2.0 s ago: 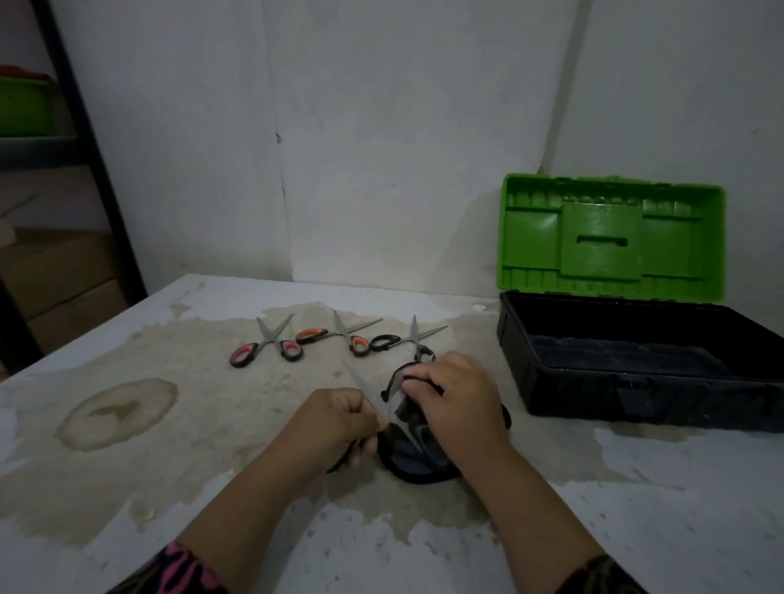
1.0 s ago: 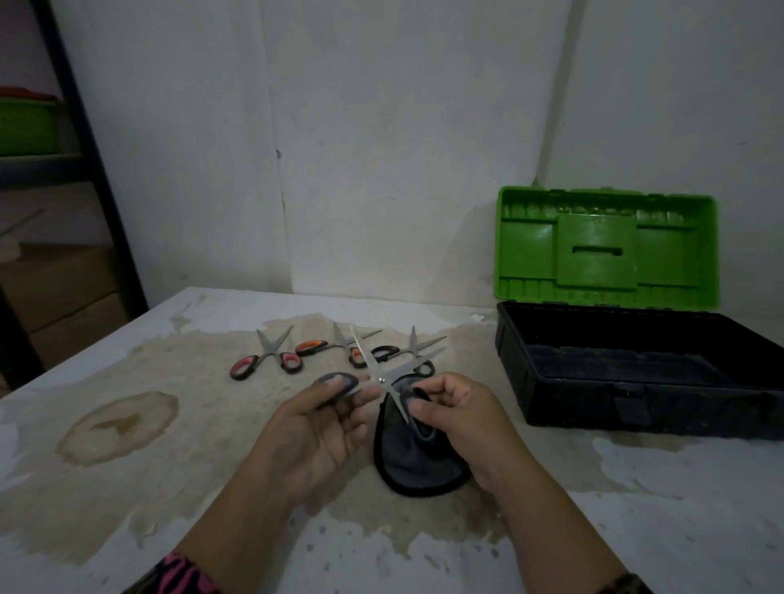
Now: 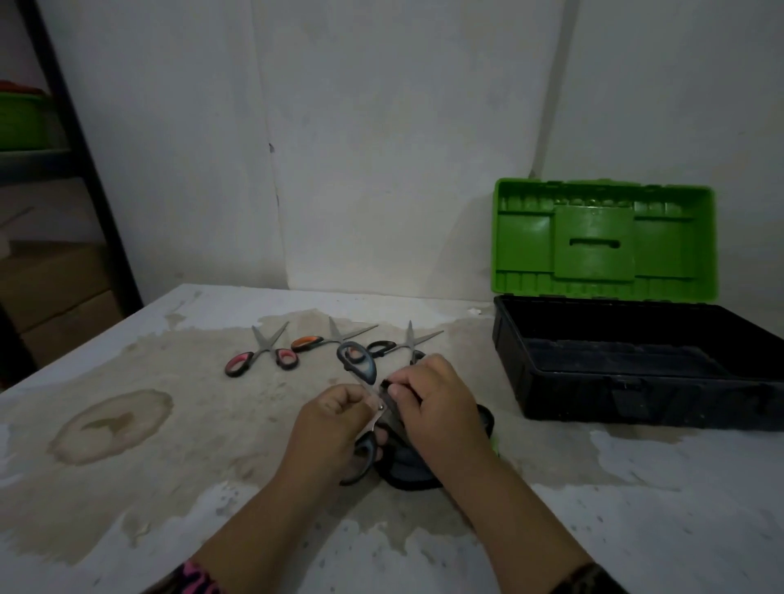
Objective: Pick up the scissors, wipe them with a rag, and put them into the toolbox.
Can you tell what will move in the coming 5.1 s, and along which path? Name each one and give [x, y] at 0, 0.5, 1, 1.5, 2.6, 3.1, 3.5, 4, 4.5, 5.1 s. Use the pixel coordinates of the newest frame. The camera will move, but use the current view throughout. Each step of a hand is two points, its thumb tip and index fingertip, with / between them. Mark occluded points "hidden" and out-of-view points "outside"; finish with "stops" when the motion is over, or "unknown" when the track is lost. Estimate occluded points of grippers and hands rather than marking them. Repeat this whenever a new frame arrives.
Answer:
gray-and-black-handled scissors: [376, 407] [372, 408] [373, 400] [395, 414] [359, 397] [336, 372] [376, 373] [410, 363] [442, 352] [624, 360]
gray and green rag: [416, 453] [410, 458] [410, 457] [427, 435] [401, 449] [398, 453] [400, 448] [422, 443] stops
left hand: [375, 400]/[382, 411] [369, 404]/[376, 413] [372, 398]/[373, 409] [386, 403]/[388, 418] [356, 383]/[361, 393] [334, 370]/[341, 374] [312, 350]/[322, 351] [381, 399]/[400, 387] [396, 394]/[402, 376] [575, 449]/[525, 409]
right hand: [394, 383]/[389, 384] [382, 394]/[381, 398] [381, 398]/[385, 409] [424, 371]/[433, 377] [382, 425]/[397, 425] [360, 403]/[392, 425] [400, 398]/[396, 412] [421, 389]/[405, 382] [451, 378]/[440, 365] [641, 381]/[630, 364]

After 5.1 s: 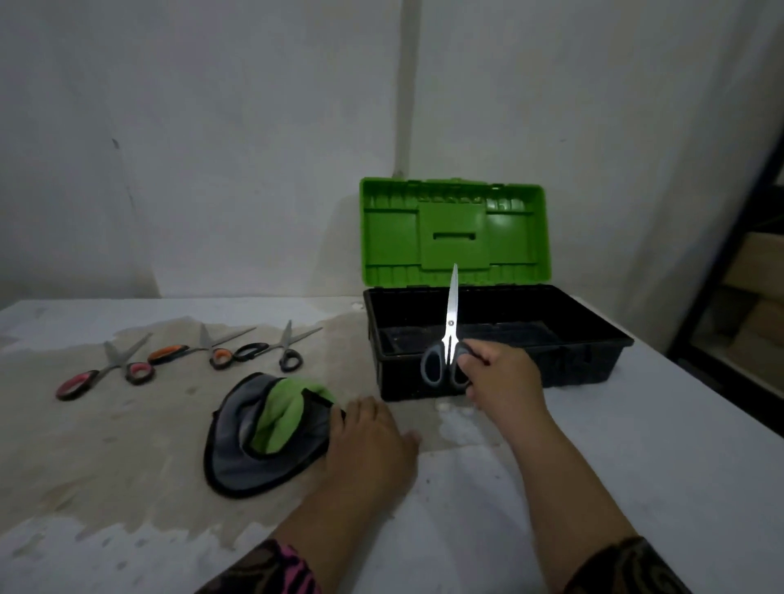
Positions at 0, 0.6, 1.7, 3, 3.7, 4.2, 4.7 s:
black-handled scissors: [282, 344] [282, 344] [283, 345] [187, 393] [235, 403] [242, 410] [248, 416]
gray and green rag: [270, 431] [270, 431] [270, 432] [246, 435] [234, 454] [237, 455] [272, 418]
left hand: [415, 422]/[379, 391] [416, 412]/[378, 380] [255, 387]/[260, 400] [176, 399]/[178, 415] [238, 410]/[222, 441] [240, 415]/[221, 439] [242, 418]/[219, 443]
right hand: [460, 353]/[456, 340] [467, 339]/[474, 338] [274, 360]/[291, 356] [274, 400]/[275, 397] [237, 399]/[244, 400] [244, 403]/[246, 394] [314, 349]/[306, 348]

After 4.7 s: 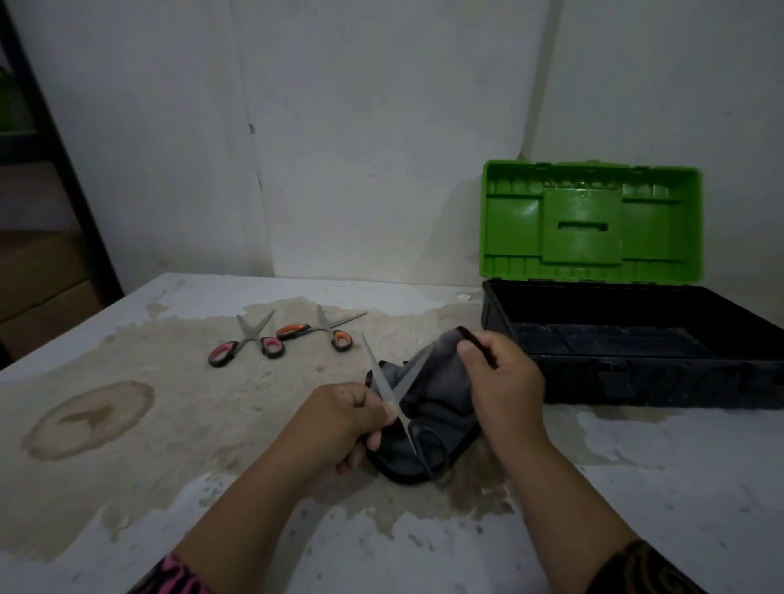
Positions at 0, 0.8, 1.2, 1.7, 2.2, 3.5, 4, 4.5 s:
black-handled scissors: [392, 403] [378, 388] [388, 365] [345, 370] [376, 398] [388, 409] [379, 402] [347, 351]
gray and green rag: [431, 410] [410, 442] [411, 438] [416, 428] [418, 447] [432, 425] [414, 444] [424, 421]
left hand: [393, 406]/[379, 429] [380, 389]/[370, 421] [363, 372]/[377, 374] [341, 359]/[351, 366] [377, 378]/[376, 397] [385, 389]/[383, 408] [376, 383]/[373, 406] [339, 357]/[344, 359]
right hand: [462, 342]/[455, 340] [399, 408]/[404, 402] [412, 382]/[415, 380] [427, 377]/[422, 386] [390, 392]/[381, 393] [448, 349]/[442, 358] [391, 385]/[388, 388] [436, 359]/[426, 372]

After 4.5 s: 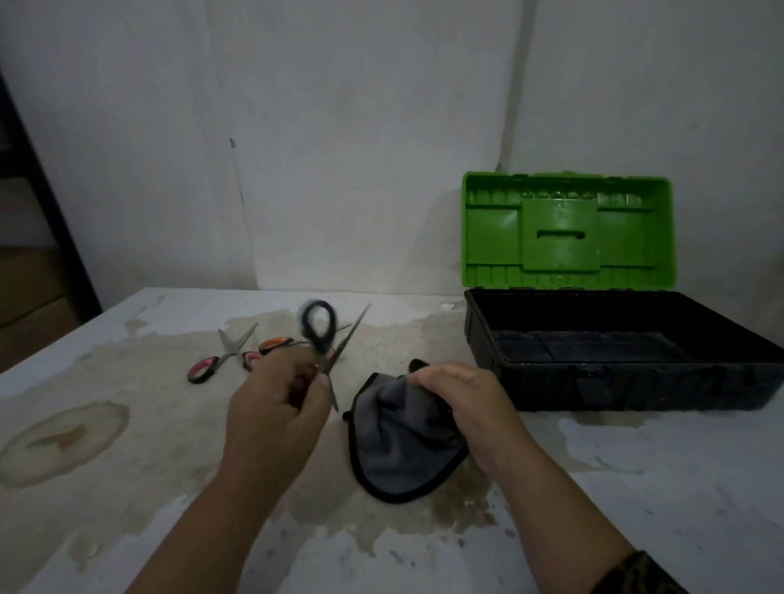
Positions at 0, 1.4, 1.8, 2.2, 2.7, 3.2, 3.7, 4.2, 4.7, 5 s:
black-handled scissors: [325, 365] [367, 408] [367, 411] [374, 415] [372, 413] [370, 410] [366, 381] [336, 381] [361, 412] [361, 415]
gray and green rag: [404, 434] [394, 456] [395, 457] [397, 457] [419, 428] [413, 430] [400, 448] [396, 450] [398, 464] [396, 462]
left hand: [317, 371]/[322, 373] [369, 415]/[363, 441] [370, 415]/[364, 440] [372, 416]/[363, 440] [369, 412]/[356, 440] [366, 410]/[356, 438] [340, 385]/[358, 385] [332, 375]/[340, 380] [368, 397]/[363, 414] [361, 401]/[359, 421]
right hand: [415, 370]/[405, 384] [385, 405]/[369, 391] [382, 399]/[374, 392] [385, 394]/[377, 384] [455, 349]/[448, 345] [435, 363]/[430, 364] [397, 403]/[405, 394] [387, 410]/[386, 411] [370, 405]/[361, 403] [370, 400]/[363, 397]

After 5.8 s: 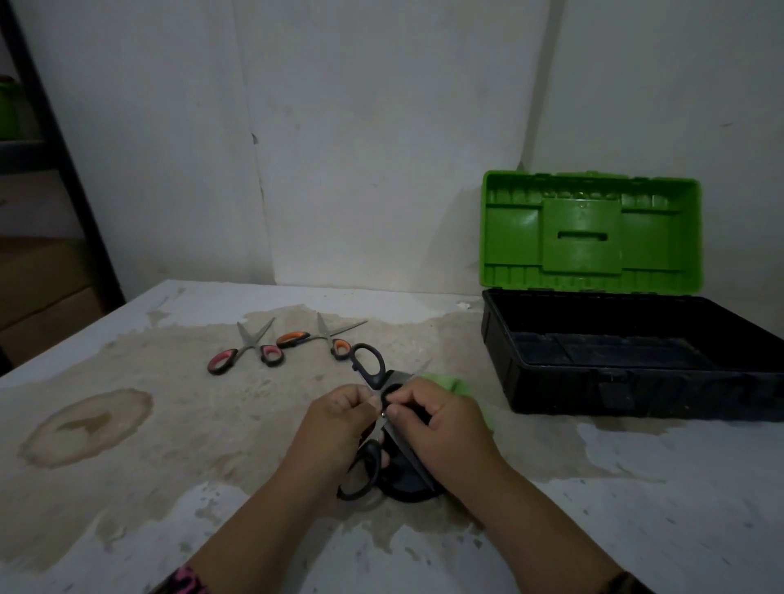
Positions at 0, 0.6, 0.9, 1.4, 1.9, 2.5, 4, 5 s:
black-handled scissors: [382, 414] [375, 408] [380, 410] [390, 420] [384, 414] [371, 401] [410, 350] [602, 361]
gray and green rag: [414, 458] [412, 459] [414, 458] [428, 443] [417, 454] [416, 452] [420, 446] [420, 446]
left hand: [380, 398]/[380, 416] [374, 389]/[369, 411] [379, 394]/[374, 415] [386, 399]/[387, 421] [382, 396]/[377, 418] [366, 384]/[362, 407] [384, 392]/[407, 386] [583, 491]/[567, 483]
right hand: [390, 403]/[382, 404] [388, 398]/[380, 394] [391, 394]/[386, 395] [431, 368]/[427, 376] [400, 382]/[396, 390] [379, 407]/[384, 415] [420, 384]/[409, 372] [585, 393]/[590, 372]

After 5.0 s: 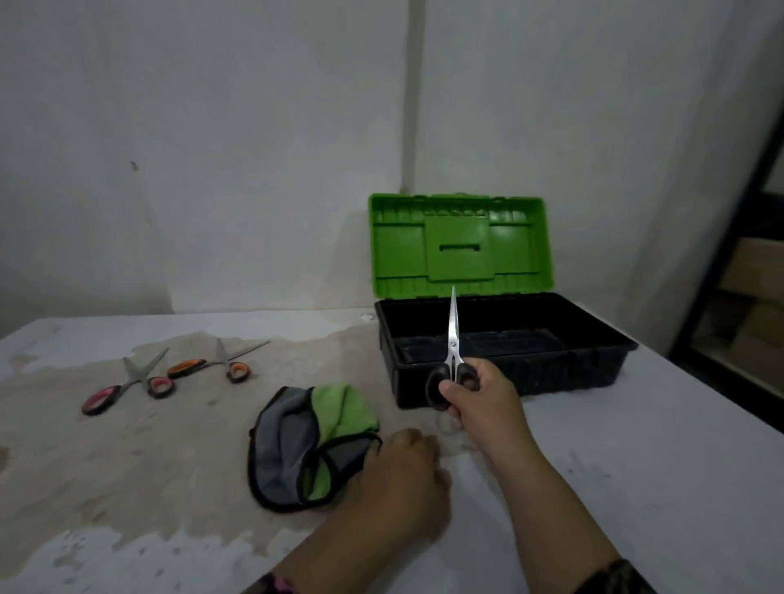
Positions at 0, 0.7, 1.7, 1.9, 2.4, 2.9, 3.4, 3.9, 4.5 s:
black-handled scissors: [453, 353] [481, 330] hidden hidden hidden hidden hidden hidden hidden
orange-and-black-handled scissors: [223, 360] [223, 360] [223, 360] [223, 360] [224, 360] [232, 340] [244, 409] [264, 428] [279, 434]
gray and green rag: [312, 447] [312, 447] [318, 452] [313, 449] [313, 448] [314, 445] [313, 452] [330, 427] [316, 456]
left hand: [442, 466]/[436, 462] [461, 434]/[437, 412] [255, 411]/[271, 386] [219, 409]/[219, 391] [205, 371]/[198, 358] [216, 347]/[223, 348] [234, 417]/[241, 436] [256, 426]/[245, 454] [271, 435]/[263, 458]
right hand: [441, 382]/[446, 364] [482, 349]/[497, 340] [297, 421]/[304, 432] [294, 415]/[297, 406] [322, 413]/[306, 409] [326, 391]/[313, 387] [281, 419]/[272, 409] [339, 370]/[320, 347] [288, 412]/[282, 412]

